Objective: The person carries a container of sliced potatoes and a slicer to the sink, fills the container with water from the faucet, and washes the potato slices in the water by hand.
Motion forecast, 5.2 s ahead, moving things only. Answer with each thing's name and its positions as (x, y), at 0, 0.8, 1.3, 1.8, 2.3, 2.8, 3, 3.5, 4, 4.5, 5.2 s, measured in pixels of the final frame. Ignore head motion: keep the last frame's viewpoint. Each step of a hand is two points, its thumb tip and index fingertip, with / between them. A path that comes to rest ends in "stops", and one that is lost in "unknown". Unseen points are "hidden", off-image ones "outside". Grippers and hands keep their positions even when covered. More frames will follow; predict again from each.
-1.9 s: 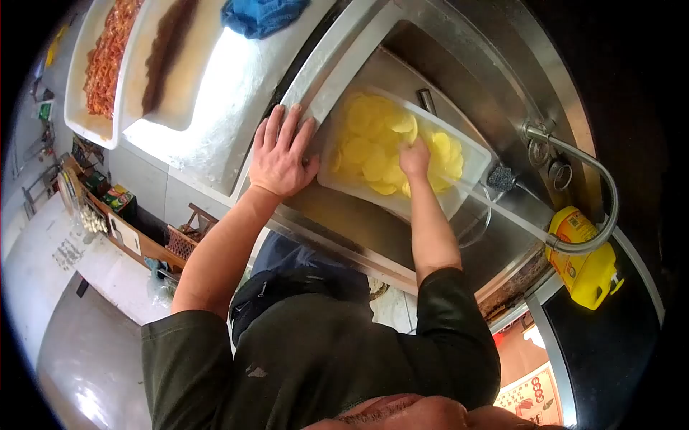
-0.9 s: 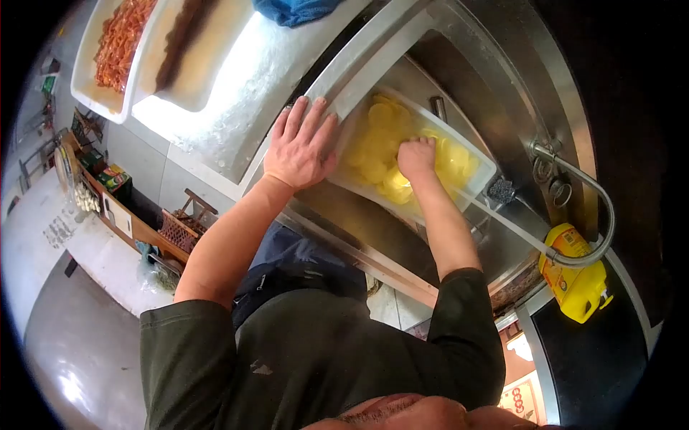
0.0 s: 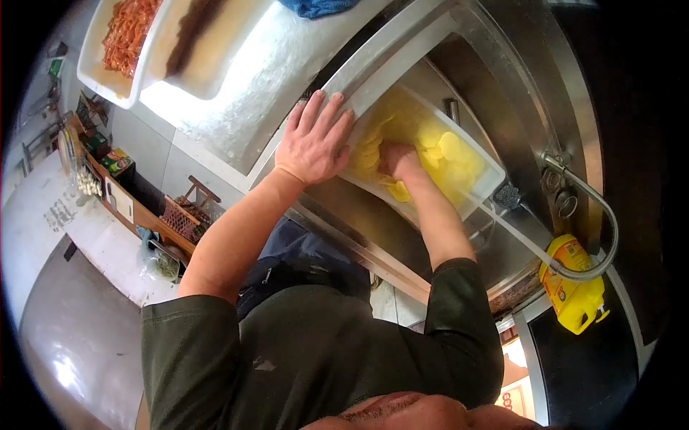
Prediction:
yellow potato slices: (422, 154) (423, 152) (415, 160) (415, 160) (422, 161) (417, 159) (429, 164) (424, 167) (439, 171) stops
right hand: (381, 165)/(387, 153) (375, 162)/(371, 144) (420, 156)/(433, 142) (419, 164)/(439, 148) (444, 160)/(456, 155) (423, 163)/(435, 154) (443, 169)/(452, 176) (443, 168)/(453, 162) (451, 192)/(465, 183) (448, 176)/(461, 172) (488, 209)/(487, 204)

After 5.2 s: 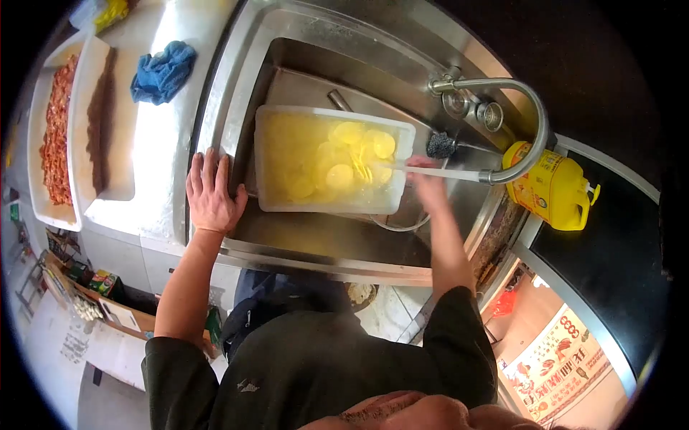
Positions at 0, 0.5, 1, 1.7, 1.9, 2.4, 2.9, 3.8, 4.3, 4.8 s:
left hand: (237, 186)/(224, 156) (237, 185)/(225, 156) (302, 202)/(293, 175) (341, 155)/(325, 149) (333, 149)/(321, 149) (347, 164)/(337, 161) (345, 165)/(339, 165) (350, 168)/(351, 172) (343, 167)/(340, 168) (349, 163)/(346, 169)
right hand: (410, 167)/(408, 163) (474, 89)/(476, 78) (372, 182)/(388, 172) (347, 163)/(346, 156) (364, 166)/(363, 164) (358, 173)/(370, 166) (356, 170)/(361, 165) (365, 162)/(359, 163) (352, 169)/(350, 167) (371, 157)/(362, 169)

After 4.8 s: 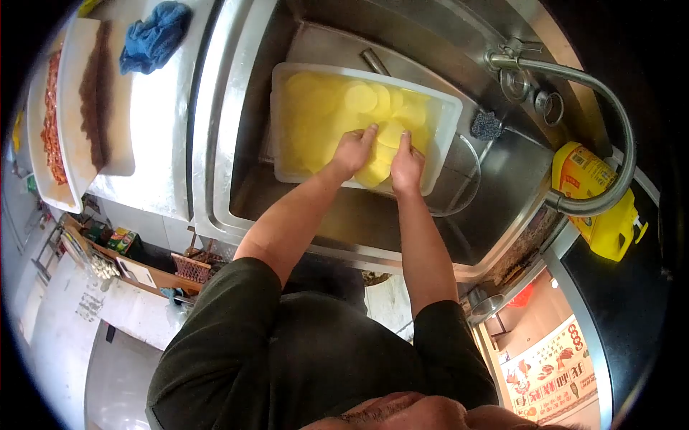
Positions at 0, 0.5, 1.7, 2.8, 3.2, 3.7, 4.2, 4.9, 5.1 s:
left hand: (380, 135)/(377, 141) (361, 134)/(345, 130) (338, 115)/(327, 104) (337, 103)/(327, 108) (332, 113)/(324, 115) (339, 135)/(324, 110) (355, 125)/(356, 114) (338, 123)/(335, 120) (332, 124)/(332, 123)
right hand: (407, 131)/(396, 143) (410, 134)/(428, 129) (400, 123)/(416, 110) (408, 125)/(415, 118) (413, 134)/(416, 129) (387, 146)/(418, 126) (380, 121)/(388, 102) (398, 139)/(396, 137) (406, 143)/(405, 137)

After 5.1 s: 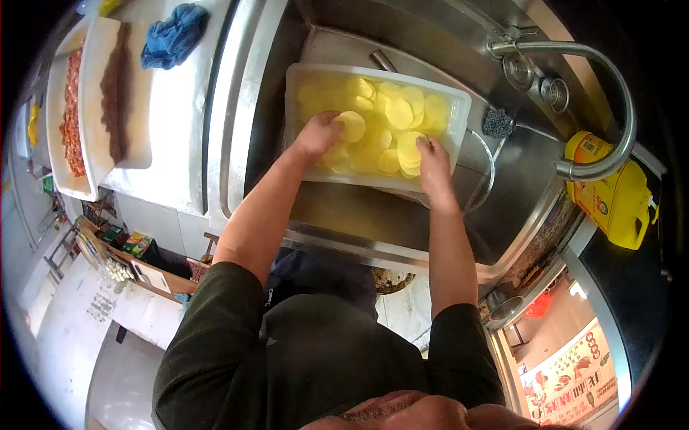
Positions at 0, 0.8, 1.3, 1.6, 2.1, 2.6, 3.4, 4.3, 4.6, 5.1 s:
left hand: (345, 120)/(345, 121) (336, 117)/(323, 112) (352, 147)/(340, 145) (354, 135)/(345, 135) (355, 117)/(355, 116) (352, 117)/(349, 118) (333, 119)/(321, 100) (357, 108)/(355, 102) (359, 112)/(364, 108) (364, 129)/(364, 118)
right hand: (418, 138)/(417, 134) (421, 141)/(425, 136) (384, 145)/(400, 137) (384, 128)/(382, 126) (411, 135)/(414, 129) (401, 143)/(414, 129) (423, 129)/(427, 127) (386, 123)/(387, 111) (406, 127)/(407, 118) (401, 140)/(404, 135)

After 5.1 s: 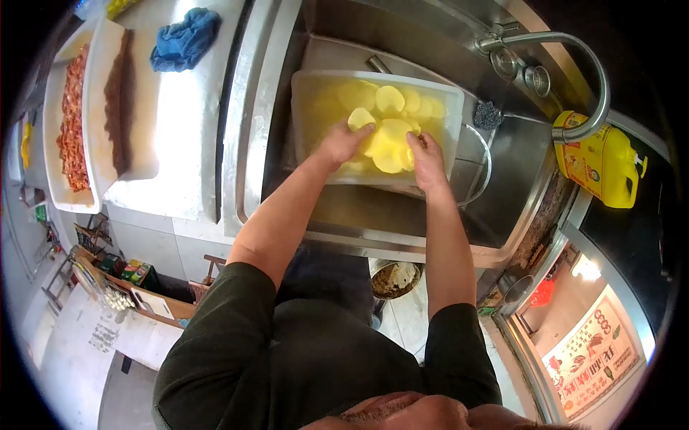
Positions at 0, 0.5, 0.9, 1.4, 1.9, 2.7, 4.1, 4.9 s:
yellow potato slices: (382, 132) (376, 132) (379, 128) (386, 124) (386, 127) (375, 120) (379, 124) (402, 121)
left hand: (373, 127)/(370, 118) (367, 134)/(369, 128) (369, 133)/(371, 131) (376, 138)/(368, 131) (386, 153)/(375, 127) (356, 116)/(352, 117) (346, 141)/(324, 116) (360, 128)/(344, 126)
right hand: (406, 136)/(407, 132) (392, 140)/(394, 129) (393, 139)/(392, 132) (400, 133)/(395, 136) (429, 133)/(432, 141) (383, 120)/(385, 113) (404, 160)/(426, 146) (428, 158)/(446, 146)

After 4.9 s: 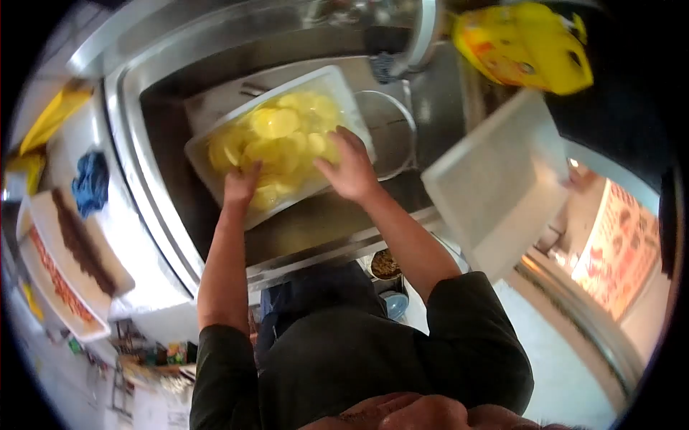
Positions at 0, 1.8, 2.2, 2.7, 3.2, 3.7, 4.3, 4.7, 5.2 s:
yellow potato slices: (277, 140) (239, 234) (239, 234) (239, 234) (239, 234) (239, 234) (263, 152) (262, 150) (247, 159)
empty white plastic tub: (500, 185) (342, 228) (274, 248) (115, 372) (72, 371) (66, 336) stops
left hand: (258, 160)/(249, 163) (190, 319)/(192, 311) (186, 359)/(193, 348) (170, 389)/(174, 381) (103, 386)/(104, 378) (77, 336)/(82, 327) (202, 227)/(195, 219) (251, 138)/(243, 140) (247, 162)/(245, 154)
right hand: (320, 158)/(335, 133) (409, 310)/(386, 290) (351, 311)/(347, 281) (162, 396)/(146, 380) (199, 307)/(202, 286) (322, 286)/(327, 279) (295, 129)/(310, 102) (259, 132)/(270, 105) (282, 134)/(285, 128)

